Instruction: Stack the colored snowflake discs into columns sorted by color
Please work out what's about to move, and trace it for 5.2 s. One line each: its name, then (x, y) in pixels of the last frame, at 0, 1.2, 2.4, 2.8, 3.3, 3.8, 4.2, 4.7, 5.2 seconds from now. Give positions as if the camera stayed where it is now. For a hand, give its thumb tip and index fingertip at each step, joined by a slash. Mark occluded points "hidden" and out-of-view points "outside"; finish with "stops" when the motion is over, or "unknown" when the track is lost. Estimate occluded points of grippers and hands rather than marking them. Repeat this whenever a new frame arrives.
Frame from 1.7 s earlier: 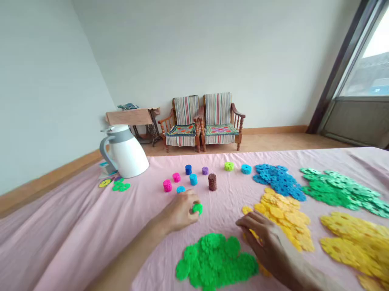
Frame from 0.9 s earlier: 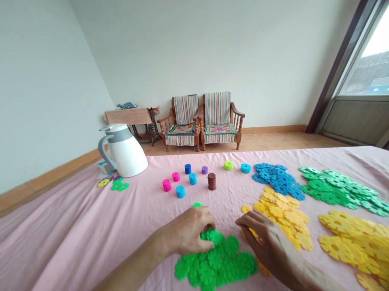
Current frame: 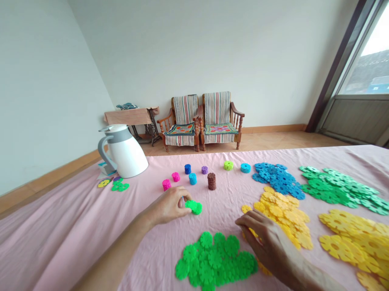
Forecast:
left hand: (188, 210)/(191, 205) (193, 219)/(194, 209) (196, 211)/(197, 204) (186, 209)/(190, 211) (188, 218)/(196, 221) (188, 219)/(196, 220) (187, 218)/(194, 221) (186, 217)/(196, 218) (184, 215)/(194, 196)
right hand: (243, 226)/(236, 231) (243, 227)/(237, 233) (241, 227)/(236, 233) (242, 226)/(235, 228) (216, 207)/(206, 202) (209, 204)/(199, 203) (211, 204)/(201, 201) (211, 214)/(204, 218) (210, 218)/(201, 223)

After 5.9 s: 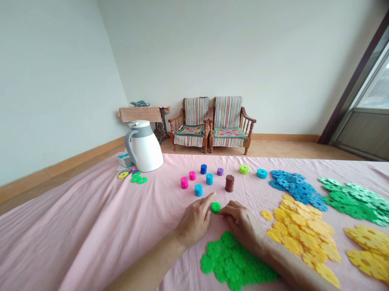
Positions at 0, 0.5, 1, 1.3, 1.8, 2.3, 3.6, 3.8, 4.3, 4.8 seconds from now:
green snowflake disc: hidden (229, 239) (227, 224) (225, 228) (225, 228) (225, 228) (221, 206) (216, 206) stops
green snowflake disc: hidden hidden hidden hidden (227, 216) (216, 206) (214, 208) hidden hidden hidden
left hand: (207, 213)/(217, 193) (194, 201)/(199, 196) (205, 213)/(212, 190) (204, 212)/(211, 189) (203, 211)/(211, 193) (187, 194)/(187, 185) (189, 195)/(190, 187) stops
right hand: (228, 216)/(217, 218) (245, 251)/(227, 242) (232, 231)/(224, 224) (233, 234)/(223, 223) (232, 223)/(225, 215) (220, 209)/(217, 205) (229, 212)/(221, 206) (223, 210)/(216, 204) (260, 237)/(252, 237) (258, 258)/(252, 254)

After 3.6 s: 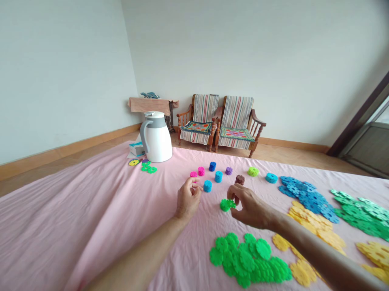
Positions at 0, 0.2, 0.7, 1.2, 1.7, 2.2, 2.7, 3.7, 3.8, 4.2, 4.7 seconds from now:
green snowflake disc: hidden hidden hidden (260, 244) (231, 204) (226, 202) (226, 202) (226, 202) (226, 202) (226, 202) hidden
green snowflake disc: hidden hidden hidden hidden hidden hidden hidden (252, 251) (253, 252) (238, 215) (225, 203)
left hand: (199, 189)/(200, 182) (199, 189)/(200, 181) (201, 189)/(201, 182) (201, 189)/(200, 182) (199, 189)/(200, 182) (206, 200)/(214, 201) (211, 208)/(219, 211) (204, 196)/(211, 197) (202, 194)/(209, 194) (201, 192)/(206, 192) (200, 192)/(205, 192)
right hand: (239, 210)/(232, 203) (233, 207)/(226, 201) (270, 238)/(261, 237) (267, 257)/(261, 253) (237, 210)/(230, 204) (237, 203)/(231, 200) (239, 210)/(232, 210) (263, 272)/(246, 256) (260, 274)/(246, 262) (245, 225)/(237, 215) (230, 205)/(229, 199)

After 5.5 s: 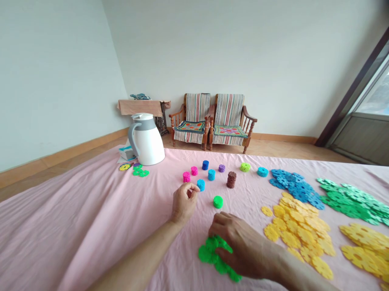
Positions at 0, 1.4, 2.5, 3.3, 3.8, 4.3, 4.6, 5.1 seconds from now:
green snowflake disc: (219, 242) (218, 199) hidden hidden hidden hidden hidden hidden
green snowflake disc: hidden (208, 254) (219, 200) stops
left hand: (193, 193)/(198, 193) (194, 193)/(199, 192) (193, 194)/(199, 193) (162, 200)/(166, 199) (199, 203)/(204, 204) (203, 204)/(210, 203) stops
right hand: (220, 250)/(213, 247) (216, 237)/(208, 230) (222, 202)/(221, 197) (224, 232)/(219, 233) (214, 264)/(208, 257) (225, 261)/(213, 251) (225, 276)/(216, 270) (231, 240)/(225, 241)

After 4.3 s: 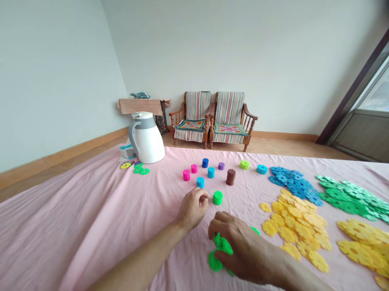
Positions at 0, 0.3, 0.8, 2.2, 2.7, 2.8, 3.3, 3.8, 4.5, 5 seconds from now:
green snowflake disc: hidden hidden hidden hidden (223, 208) (223, 208) (223, 208) (223, 208) (223, 208) (220, 215)
left hand: (203, 201)/(209, 200) (204, 201)/(210, 202) (205, 202)/(211, 202) (220, 197)/(223, 190) (219, 195)/(221, 190) (219, 193)/(220, 189) (216, 204)/(224, 188) (217, 203)/(225, 194) (217, 204)/(218, 204) (213, 219)/(220, 216)
right hand: (224, 255)/(212, 245) (223, 269)/(215, 264) (230, 235)/(224, 236) (252, 216)/(250, 218) (252, 217)/(249, 220) stops

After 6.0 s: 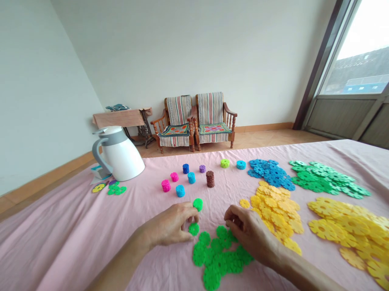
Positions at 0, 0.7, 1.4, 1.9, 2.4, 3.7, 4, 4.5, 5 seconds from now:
green snowflake disc: (194, 230) (190, 209) (199, 227) (192, 228) (198, 201) (198, 202) hidden hidden hidden
green snowflake disc: hidden hidden hidden hidden hidden (195, 226) (198, 197) (198, 201) (198, 201)
left hand: (189, 236)/(196, 229) (184, 215)/(192, 210) (197, 235)/(204, 230) (188, 235)/(194, 226) (199, 207)/(203, 202) (191, 234)/(201, 227) (195, 203)/(201, 196) (189, 203)/(194, 198) (184, 211)/(192, 215)
right hand: (230, 222)/(228, 228) (230, 223)/(230, 229) (229, 222)/(229, 229) (230, 223)/(229, 228) (231, 225)/(229, 229) (231, 224)/(229, 229) (231, 223)/(229, 228) (230, 223)/(228, 228) (218, 207)/(211, 208)

